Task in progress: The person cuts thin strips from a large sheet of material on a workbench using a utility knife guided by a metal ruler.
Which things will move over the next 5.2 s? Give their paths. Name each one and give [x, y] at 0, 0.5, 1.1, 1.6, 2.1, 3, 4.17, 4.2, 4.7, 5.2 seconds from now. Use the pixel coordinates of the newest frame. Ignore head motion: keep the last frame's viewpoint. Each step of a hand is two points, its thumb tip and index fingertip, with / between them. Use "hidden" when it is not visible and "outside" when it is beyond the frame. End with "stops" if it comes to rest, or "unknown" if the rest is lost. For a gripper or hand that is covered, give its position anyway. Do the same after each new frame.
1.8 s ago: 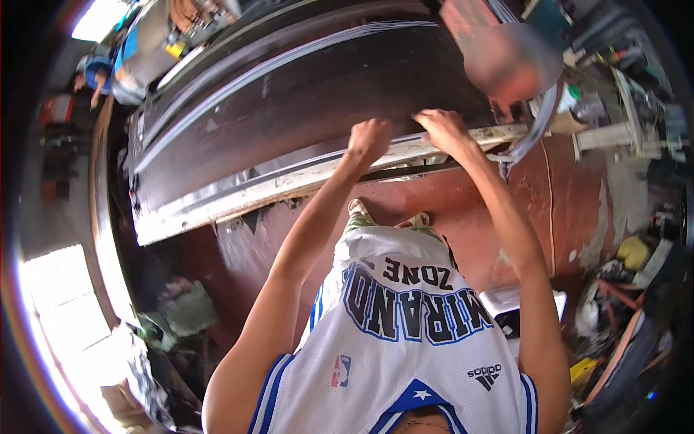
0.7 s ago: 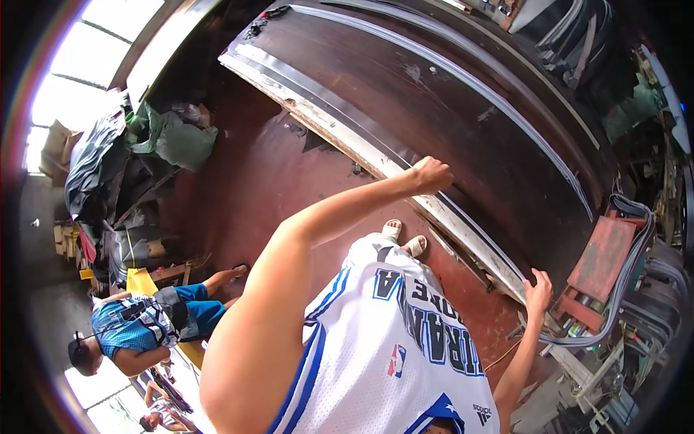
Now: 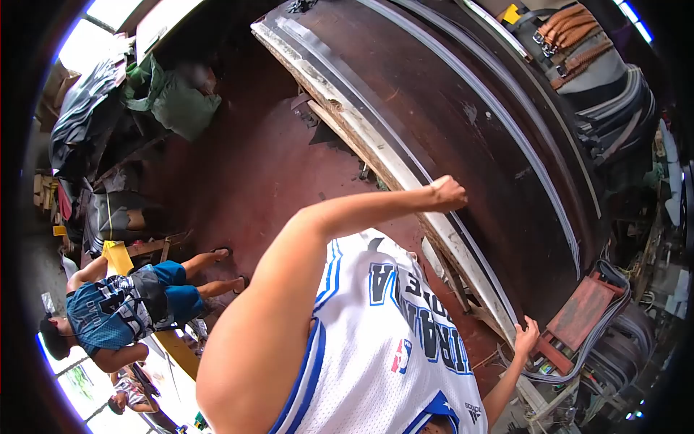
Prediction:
left hand: [453, 203]/[451, 201] [399, 129]/[403, 128] [369, 118]/[384, 109] [376, 115]/[389, 114] [320, 57]/[330, 54] [306, 43]/[329, 26] [241, 212]/[244, 209] [241, 210]/[244, 207] [239, 227]/[241, 227] [210, 172]/[214, 171]
right hand: [517, 326]/[527, 316] [518, 326]/[527, 316] [518, 328]/[527, 317] [484, 239]/[506, 217] [404, 149]/[417, 139] [408, 150]/[424, 140] [328, 53]/[344, 41] [328, 52]/[342, 40] [332, 49]/[348, 40] [295, 58]/[309, 44]

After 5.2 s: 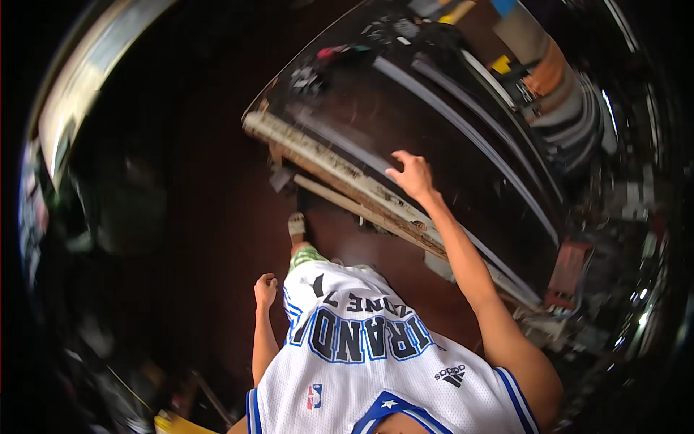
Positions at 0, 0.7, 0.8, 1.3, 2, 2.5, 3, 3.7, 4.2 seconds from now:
long dark brown leather strip: [506, 113] [506, 113] [506, 113] [506, 113] [485, 146] [486, 184] [484, 269] [492, 278] [495, 277]
left hand: [273, 279]/[272, 276] [465, 124]/[466, 122] [485, 136]/[483, 133] [470, 120]/[471, 115] [526, 110]/[524, 111] [421, 119]/[420, 114] [419, 201]/[414, 200] [430, 215]/[423, 213] [426, 213]/[420, 211]
right hand: [386, 171]/[394, 153] [501, 205]/[499, 202] [514, 210]/[510, 208] [515, 221]/[509, 218] [530, 148]/[526, 140] [588, 233]/[586, 229] [560, 294]/[557, 296] [546, 299]/[544, 302] [546, 301]/[544, 302]

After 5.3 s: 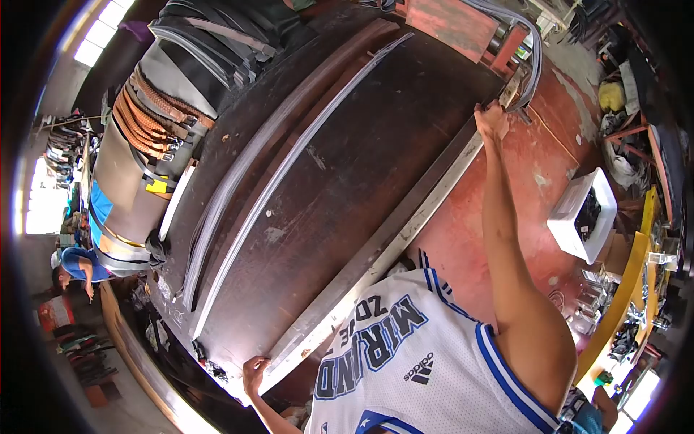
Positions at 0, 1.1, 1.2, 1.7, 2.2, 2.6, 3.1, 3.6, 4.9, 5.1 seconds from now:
long dark brown leather strip: [385, 233] [310, 308] [294, 324] [250, 347] stops
left hand: [268, 361]/[267, 360] [262, 372]/[250, 358] [261, 374]/[248, 358] [256, 369]/[242, 356] [250, 374]/[244, 375] [419, 345]/[419, 343] [371, 347]/[370, 344] [383, 328]/[384, 325] [383, 308]/[384, 304] [384, 305]/[385, 302]
right hand: [478, 105]/[488, 108] [425, 123]/[429, 110] [372, 215]/[357, 193] [355, 259]/[340, 250] [295, 274]/[282, 266] [242, 321]/[230, 314] [230, 310]/[221, 303] [224, 315]/[218, 309] [226, 323]/[213, 320] [225, 326]/[213, 325]

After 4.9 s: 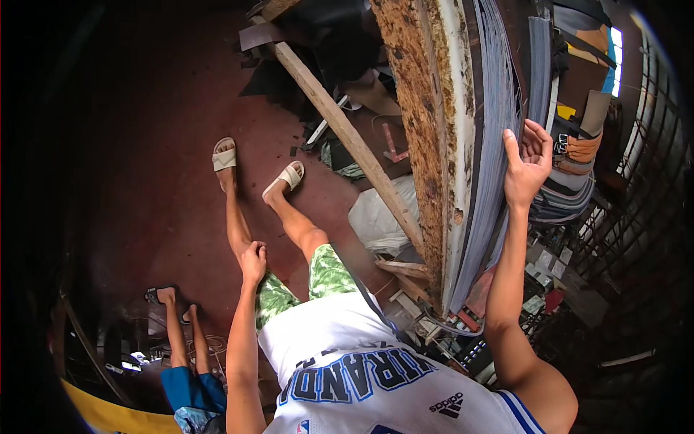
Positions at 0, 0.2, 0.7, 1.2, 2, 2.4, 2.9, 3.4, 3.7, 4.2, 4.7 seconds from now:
long dark brown leather strip: [521, 238] [521, 238] [521, 238] [521, 238] [521, 238] [521, 238] [521, 238] [521, 238] [521, 238] [521, 238] [540, 202]
left hand: [262, 245]/[263, 244] [263, 245]/[264, 244] [261, 245]/[263, 243] [260, 244]/[262, 243] [259, 241]/[259, 240] [259, 241]/[260, 240] [259, 240]/[260, 239] [249, 231]/[250, 228] [227, 177]/[231, 172] [531, 88]/[557, 83] [537, 92]/[548, 94]
right hand: [508, 132]/[525, 122] [508, 126]/[529, 118] [499, 110]/[525, 109] [493, 107]/[525, 106] [522, 127]/[530, 117] [529, 124]/[536, 117] [530, 125]/[536, 117] [530, 124]/[537, 117] [533, 124]/[546, 113] [540, 126]/[546, 118] [549, 133]/[551, 124]

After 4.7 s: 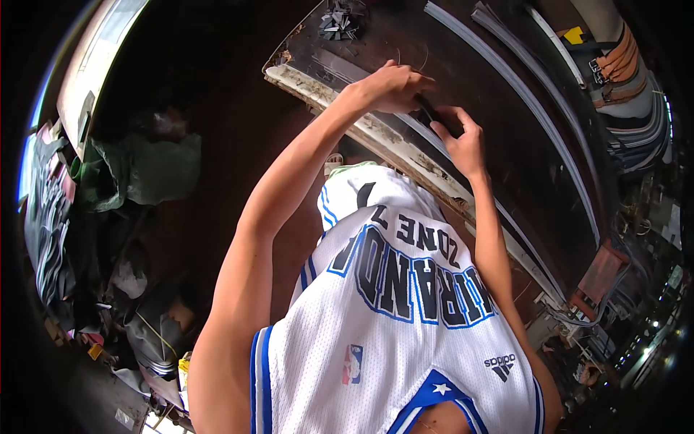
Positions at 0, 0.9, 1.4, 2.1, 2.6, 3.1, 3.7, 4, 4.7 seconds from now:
long dark brown leather strip: [466, 174] [478, 190] [470, 180] [471, 187] [480, 194] [479, 185] [481, 196] [481, 202] [478, 201]
long dark brown leather strip: hidden [485, 188] [478, 178] [481, 185] [490, 193] [499, 184] [504, 199] [500, 191] [490, 183]
left hand: [411, 105]/[432, 90] [406, 99]/[408, 97] [413, 105]/[420, 111] [430, 112]/[440, 118] [435, 128]/[444, 131] [467, 126]/[462, 123] [470, 121]/[472, 125] [461, 116]/[466, 117] [432, 95]/[438, 97]
right hand: [435, 124]/[439, 113] [446, 132]/[449, 111] [441, 134]/[444, 111] [440, 139]/[448, 120] [432, 144]/[441, 122] [427, 151]/[438, 125] [427, 157]/[445, 132] [426, 162]/[444, 136] [424, 165]/[443, 139]

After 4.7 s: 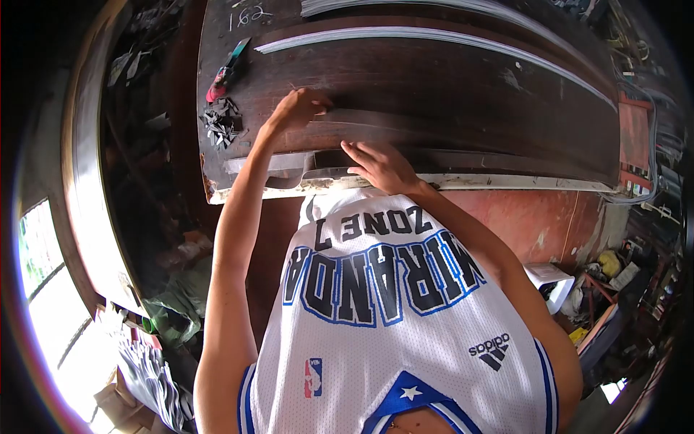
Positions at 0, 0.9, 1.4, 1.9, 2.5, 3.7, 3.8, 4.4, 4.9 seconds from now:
long dark brown leather strip: [428, 162] [423, 162] [415, 162] [419, 162] [420, 163] [453, 170] stops
long dark brown leather strip: [434, 132] [386, 140] [392, 138] [405, 141] [413, 141] [469, 119] [476, 119] [477, 120] [408, 90]
left hand: [321, 109]/[328, 105] [188, 166]/[196, 158] [223, 156]/[221, 149] [235, 155]/[244, 143] [269, 139]/[281, 129] [212, 149]/[215, 145] [221, 149]/[220, 148] [298, 109]/[289, 114] [259, 96]/[260, 82]
right hand: [350, 174]/[344, 144] [347, 177]/[342, 149] [348, 175]/[343, 148] [348, 175]/[342, 148] [343, 180]/[341, 148] [494, 125]/[491, 109] [536, 133]/[534, 117] [652, 198]/[654, 180] [508, 113]/[508, 102]

